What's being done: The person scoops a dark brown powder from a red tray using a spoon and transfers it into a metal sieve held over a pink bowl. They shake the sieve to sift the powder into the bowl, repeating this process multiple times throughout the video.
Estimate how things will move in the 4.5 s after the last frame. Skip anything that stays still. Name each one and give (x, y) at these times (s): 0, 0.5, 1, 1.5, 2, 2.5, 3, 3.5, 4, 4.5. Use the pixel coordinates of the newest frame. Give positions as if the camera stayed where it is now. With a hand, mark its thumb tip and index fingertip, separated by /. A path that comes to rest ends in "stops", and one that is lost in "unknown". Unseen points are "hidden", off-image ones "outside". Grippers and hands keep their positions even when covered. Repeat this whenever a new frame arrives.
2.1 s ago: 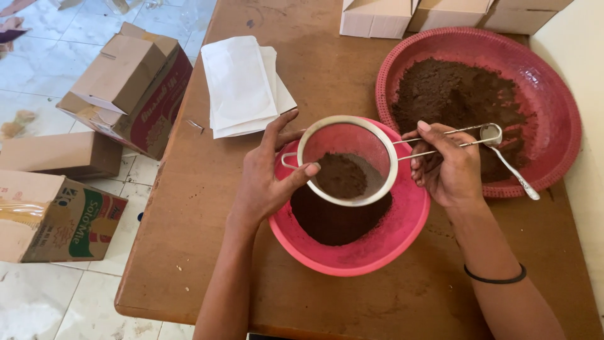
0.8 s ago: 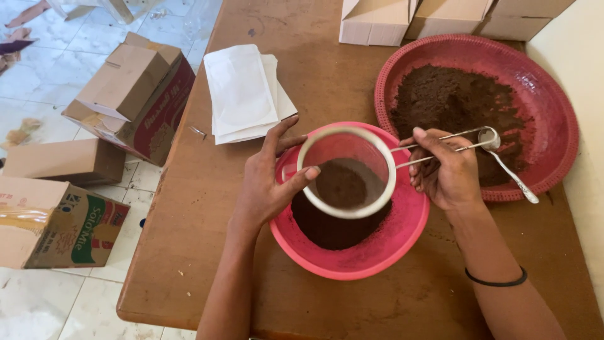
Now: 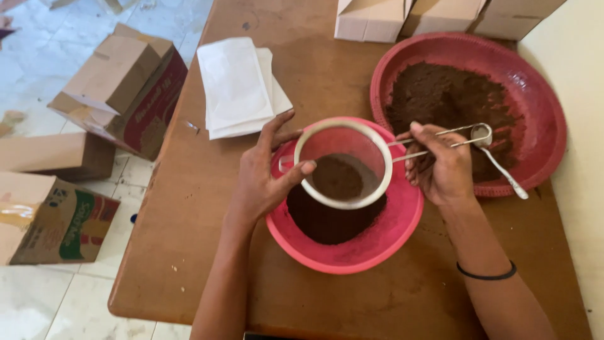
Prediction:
metal sieve with wire handle: (343, 163) (339, 164) (341, 162) (347, 163) (348, 158) (347, 147) (345, 150) (346, 152) (347, 157) (347, 159)

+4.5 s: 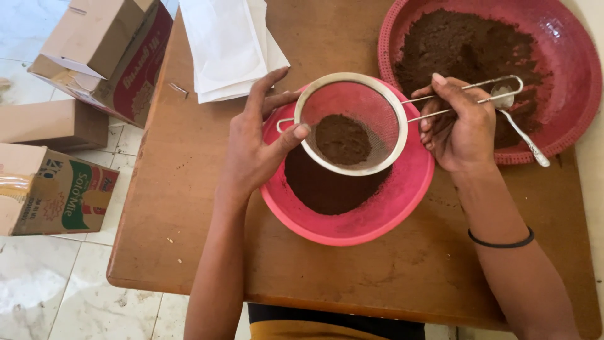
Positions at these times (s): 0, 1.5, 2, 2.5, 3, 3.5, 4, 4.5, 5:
metal sieve with wire handle: (350, 124) (351, 126) (353, 120) (351, 116) (353, 114) stops

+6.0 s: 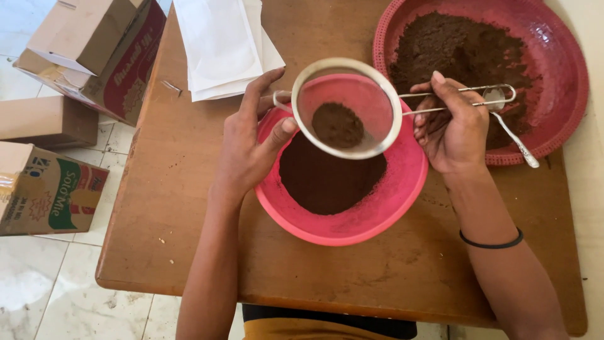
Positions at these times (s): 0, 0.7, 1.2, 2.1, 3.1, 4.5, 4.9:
metal sieve with wire handle: (346, 108) (346, 101) (346, 106) (346, 104) (345, 116) (346, 123) (344, 115)

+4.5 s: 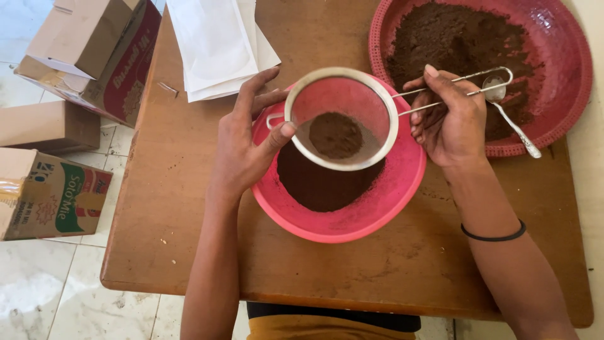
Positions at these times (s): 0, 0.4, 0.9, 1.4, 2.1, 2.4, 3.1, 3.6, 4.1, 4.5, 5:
metal sieve with wire handle: (342, 119) (340, 110) (340, 106) (342, 118) (342, 118) (338, 109) (339, 119) (340, 111) (341, 106) (342, 114) (342, 105)
left hand: (294, 125)/(275, 73) (294, 126)/(276, 73) (295, 125)/(278, 75) (295, 126)/(278, 75) (297, 125)/(278, 75) (295, 124)/(278, 76) (296, 126)/(280, 78) (299, 127)/(282, 80) (297, 125)/(282, 81) (298, 126)/(282, 82) (286, 114)/(280, 79)

